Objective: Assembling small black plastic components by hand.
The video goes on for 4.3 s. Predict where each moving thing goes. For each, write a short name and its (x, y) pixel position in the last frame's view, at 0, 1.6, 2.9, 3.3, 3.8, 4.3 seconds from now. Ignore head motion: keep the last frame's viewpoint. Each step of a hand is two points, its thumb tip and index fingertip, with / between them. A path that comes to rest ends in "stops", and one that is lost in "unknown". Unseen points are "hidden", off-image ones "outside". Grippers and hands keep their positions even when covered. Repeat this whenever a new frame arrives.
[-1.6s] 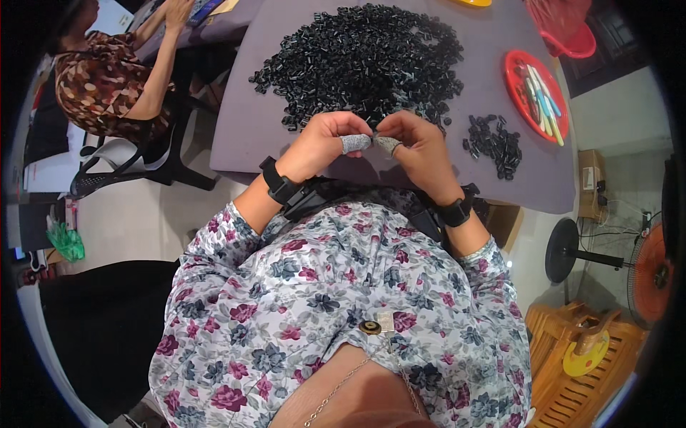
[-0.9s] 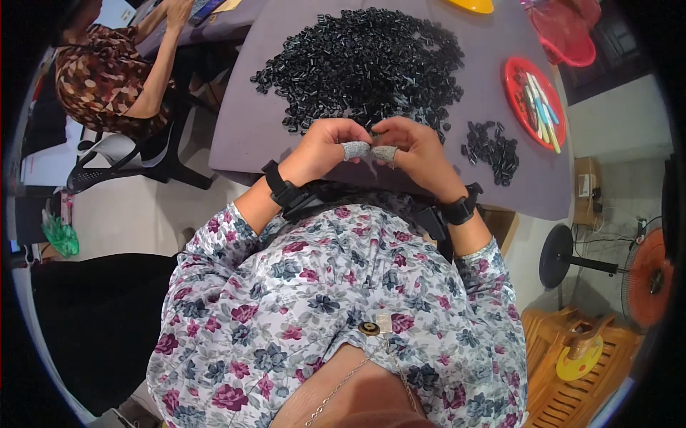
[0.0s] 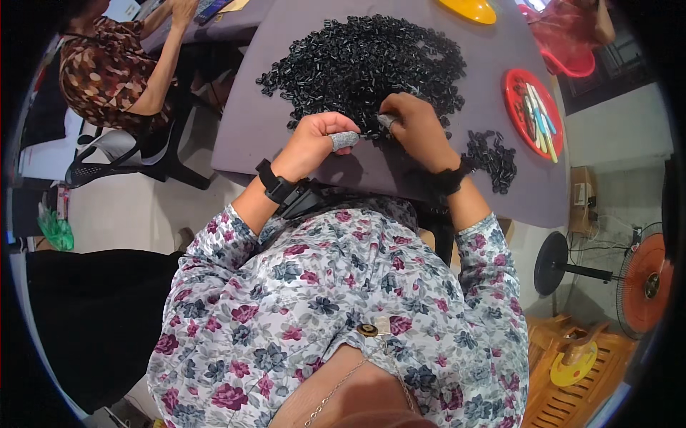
small black plastic clip assembly: (359, 136) (375, 143) (374, 162) (372, 157) (370, 148) (365, 143)
left hand: (350, 135)/(359, 131) (365, 148)/(371, 138) (365, 161)/(376, 148) (366, 162)/(376, 144) (367, 157)/(378, 137) (352, 167)/(381, 143)
right hand: (391, 118)/(384, 107) (390, 144)/(385, 137) (380, 172)/(368, 160) (378, 175)/(367, 158) (381, 172)/(374, 147) (366, 176)/(373, 162)

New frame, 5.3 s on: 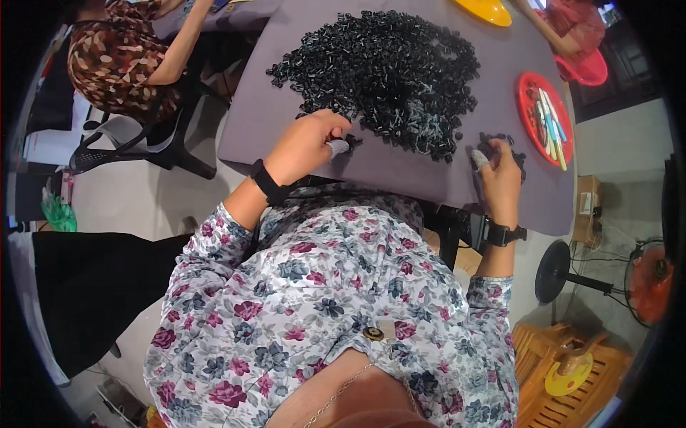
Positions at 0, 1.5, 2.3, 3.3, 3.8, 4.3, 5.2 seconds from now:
small black plastic clip assembly: hidden hidden (375, 133) (387, 141) (388, 144) (386, 149) (358, 122)
left hand: (327, 141)/(346, 127) (345, 136)/(361, 128) (349, 141)/(374, 130) (374, 142)/(384, 138) (377, 144)/(385, 139) (372, 151)/(385, 146) (347, 120)/(352, 116)
right hand: (484, 161)/(490, 148) (407, 154)/(401, 146) (407, 160)/(405, 149) (397, 150)/(394, 138) (400, 150)/(395, 134) (400, 158)/(391, 138) (407, 138)/(397, 122)

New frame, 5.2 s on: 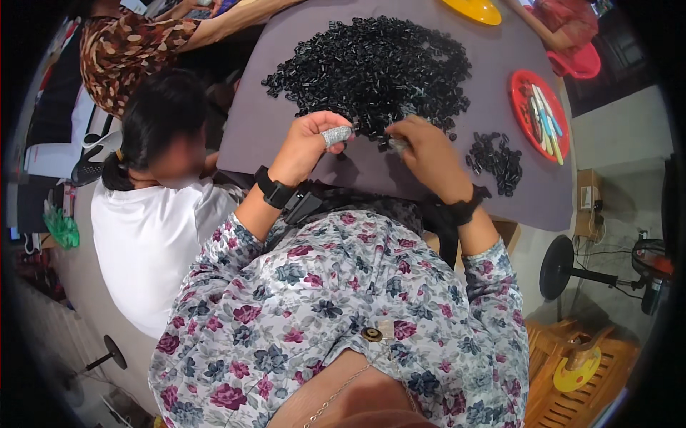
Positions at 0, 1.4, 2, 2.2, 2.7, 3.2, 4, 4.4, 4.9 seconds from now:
right hand: (403, 143)/(392, 127) (387, 147)/(385, 132) (391, 132)/(387, 117) (394, 135)/(386, 119) (390, 128)/(387, 124) (398, 126)/(394, 117) (390, 111)/(381, 102) (403, 115)/(392, 100) (391, 126)/(378, 118)

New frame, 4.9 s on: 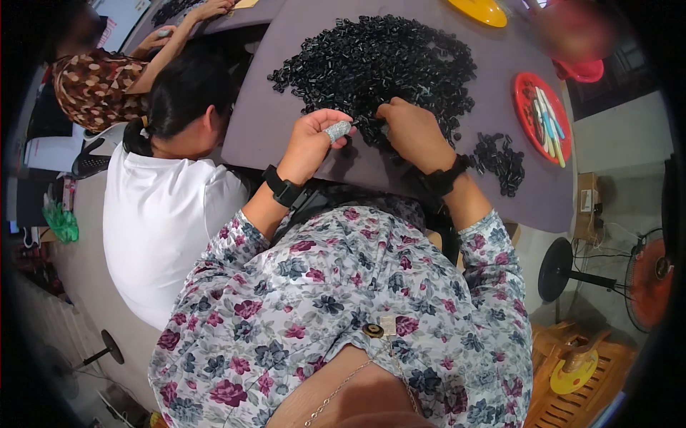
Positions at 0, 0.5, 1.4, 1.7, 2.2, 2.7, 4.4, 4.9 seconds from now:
small black plastic clip assembly: (354, 123) (354, 124) (353, 124) (353, 122) (355, 125) (373, 142) (374, 161) (376, 153)
small black plastic piece: hidden hidden hidden hidden (369, 129) (378, 141) hidden hidden
left hand: (345, 124)/(350, 120) (344, 125)/(350, 119) (344, 124)/(349, 117) (345, 124)/(349, 118) (347, 126)/(351, 120) (364, 145)/(372, 137) (367, 158)/(381, 145) (368, 153)/(381, 138)
right hand: (395, 124)/(383, 116) (397, 125)/(388, 115) (384, 129)/(376, 117) (371, 149)/(365, 143) (382, 138)/(374, 126) (391, 151)/(379, 139) (382, 172)/(368, 159) (388, 168)/(377, 154)

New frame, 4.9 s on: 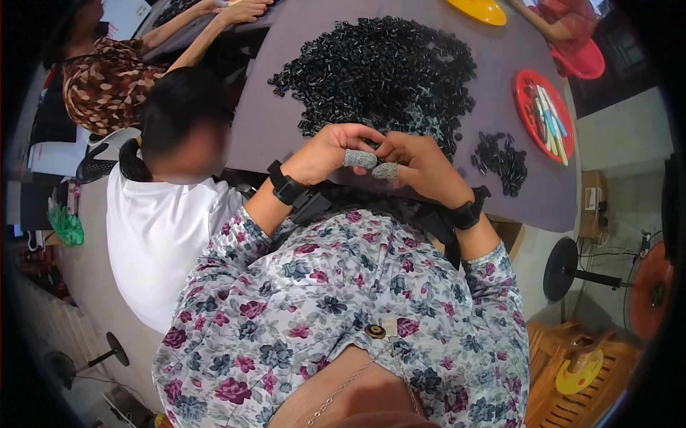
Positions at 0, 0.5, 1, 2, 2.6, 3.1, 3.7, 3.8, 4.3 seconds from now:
left hand: (370, 156)/(382, 140) (368, 155)/(381, 135) (367, 171)/(387, 146) (325, 145)/(348, 127) (332, 155)/(353, 140) (344, 154)/(370, 141) (334, 150)/(359, 139) (335, 149)/(358, 140) (338, 144)/(363, 130)
right hand: (390, 170)/(378, 157) (385, 170)/(367, 147) (372, 184)/(377, 168) (495, 161)/(504, 165) (448, 156)/(444, 142) (435, 162)/(427, 148) (440, 167)/(435, 154) stops

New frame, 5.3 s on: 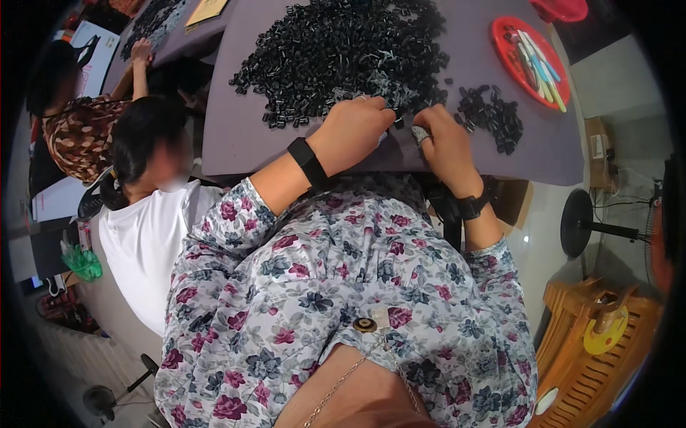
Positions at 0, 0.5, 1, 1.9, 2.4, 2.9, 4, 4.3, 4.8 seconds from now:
small black plastic clip assembly: hidden hidden (365, 126) (363, 133) (364, 129) (360, 124) (364, 121) (355, 113) (329, 119)
left hand: (368, 130)/(384, 124) (364, 137)/(379, 132) (352, 129)/(364, 120) (342, 140)/(361, 128) (352, 134)/(364, 125) (346, 124)/(357, 120) (354, 125)/(360, 120) (343, 116)/(353, 114) (317, 119)/(324, 116)
right hand: (426, 134)/(420, 122) (428, 134)/(425, 122) (406, 137)/(396, 124) (381, 141)/(366, 115) (380, 139)/(367, 113) (382, 140)/(368, 116) (374, 133)/(364, 111) (368, 123)/(356, 103) (372, 139)/(362, 129)

